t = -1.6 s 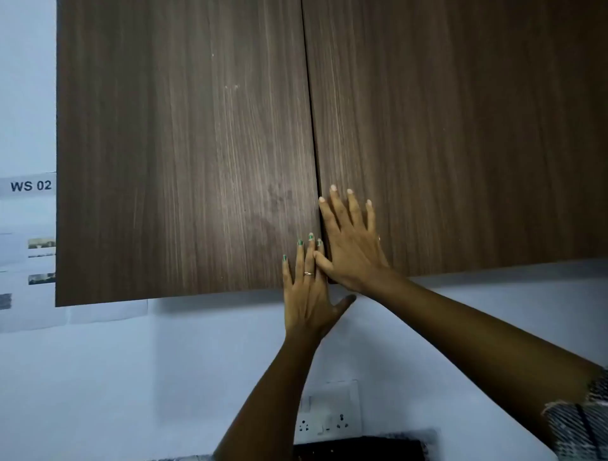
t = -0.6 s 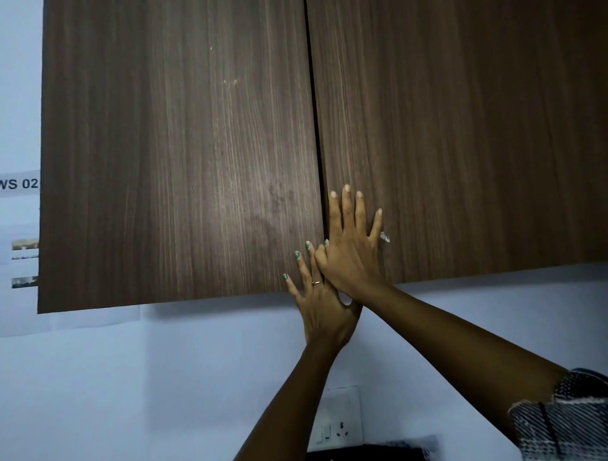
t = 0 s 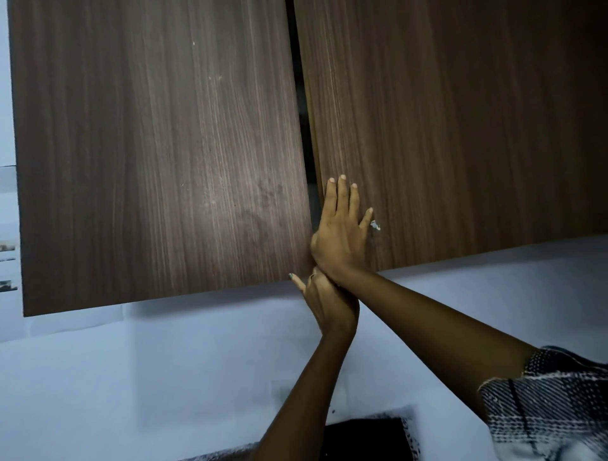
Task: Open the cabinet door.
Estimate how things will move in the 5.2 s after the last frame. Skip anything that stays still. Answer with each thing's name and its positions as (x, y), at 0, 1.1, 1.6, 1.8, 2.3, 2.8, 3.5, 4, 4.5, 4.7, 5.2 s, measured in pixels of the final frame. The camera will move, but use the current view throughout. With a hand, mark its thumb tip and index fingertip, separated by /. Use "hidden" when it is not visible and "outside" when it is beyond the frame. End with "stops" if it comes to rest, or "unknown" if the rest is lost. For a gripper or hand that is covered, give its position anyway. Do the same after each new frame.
wooden cabinet door with white inner face: (451, 128) (522, 77) outside outside outside outside (556, 116) stops
wooden cabinet door with white inner face: (161, 147) (161, 147) (161, 147) (161, 147) (161, 147) (161, 147) (161, 147) (161, 147) (148, 151) (156, 140) (172, 70)
left hand: (342, 289)/(319, 266) outside/(551, 242) outside outside outside outside (396, 270)/(395, 239) (298, 288)/(295, 238) (298, 280)/(307, 236) (305, 273)/(316, 228) (297, 272)/(332, 218)
right hand: (318, 229)/(336, 177) (542, 202)/(588, 79) outside outside outside outside (403, 243)/(398, 207) (297, 260)/(327, 222) (298, 263)/(303, 230) (307, 263)/(311, 228) (304, 268)/(306, 236)

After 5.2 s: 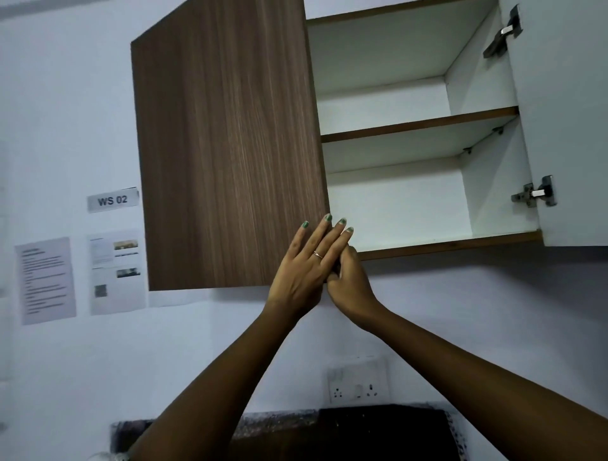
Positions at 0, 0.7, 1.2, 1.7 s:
left hand: (319, 265)/(343, 225) (253, 293)/(269, 256) outside outside
right hand: (322, 262)/(326, 238) (216, 302)/(230, 253) outside outside

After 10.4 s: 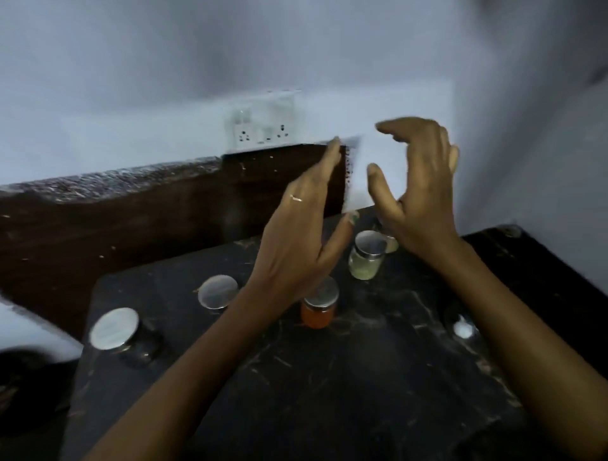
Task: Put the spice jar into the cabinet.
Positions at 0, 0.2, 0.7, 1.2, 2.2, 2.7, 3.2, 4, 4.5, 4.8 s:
black pepper jar with dark lid: (462, 321) (462, 321) (462, 321) (470, 308) outside outside hidden hidden hidden hidden
left hand: (354, 205)/(325, 135) (427, 245)/(411, 190) (491, 341)/(458, 283) (490, 324)/(461, 288) outside unknown
right hand: (375, 160)/(380, 123) (485, 204)/(498, 179) (502, 325)/(524, 291) (477, 331)/(486, 301) outside outside outside outside unknown

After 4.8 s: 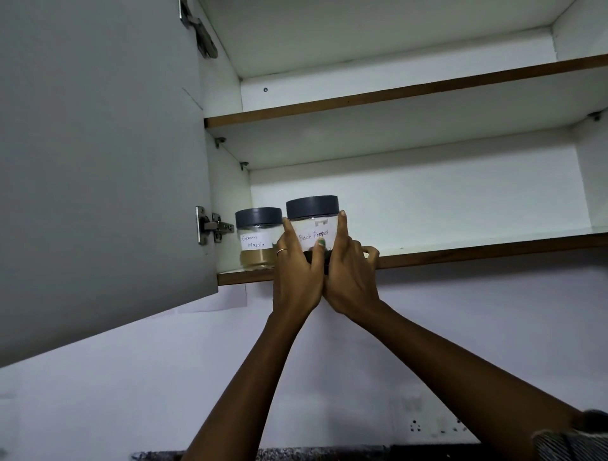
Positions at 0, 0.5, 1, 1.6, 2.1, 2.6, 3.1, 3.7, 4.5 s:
fennel jar with steel lid: outside outside outside outside outside outside outside outside (480, 353)
left hand: (318, 237)/(284, 211) (311, 249)/(285, 226) (306, 253)/(282, 235) (391, 320)/(393, 301) outside outside outside outside (480, 310)/(480, 309)
right hand: (310, 254)/(346, 208) (313, 259)/(339, 218) (313, 260)/(333, 228) (401, 337)/(391, 315) outside outside outside outside (515, 364)/(510, 295)

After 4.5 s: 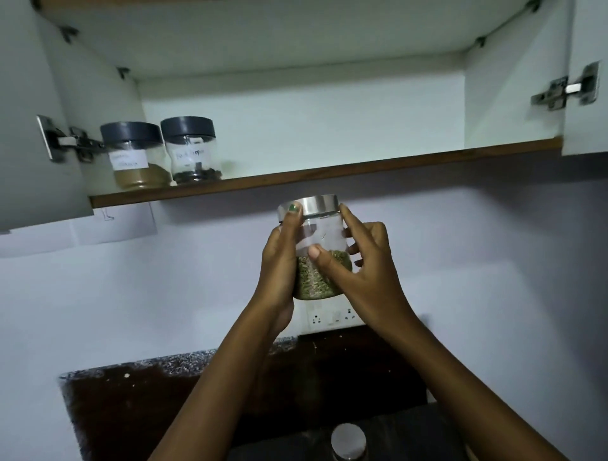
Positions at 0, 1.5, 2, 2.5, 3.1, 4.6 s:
fennel jar with steel lid: (316, 247) (287, 210) (286, 209) (266, 156) (234, 130) hidden
left hand: (300, 208)/(320, 212) (255, 195)/(287, 191) (255, 194)/(287, 190) (246, 165)/(251, 139) (237, 161)/(220, 144) (302, 292)/(296, 265)
right hand: (316, 247)/(340, 198) (295, 261)/(319, 199) (290, 265)/(316, 197) (257, 204)/(299, 142) (226, 165)/(259, 113) (342, 263)/(336, 237)

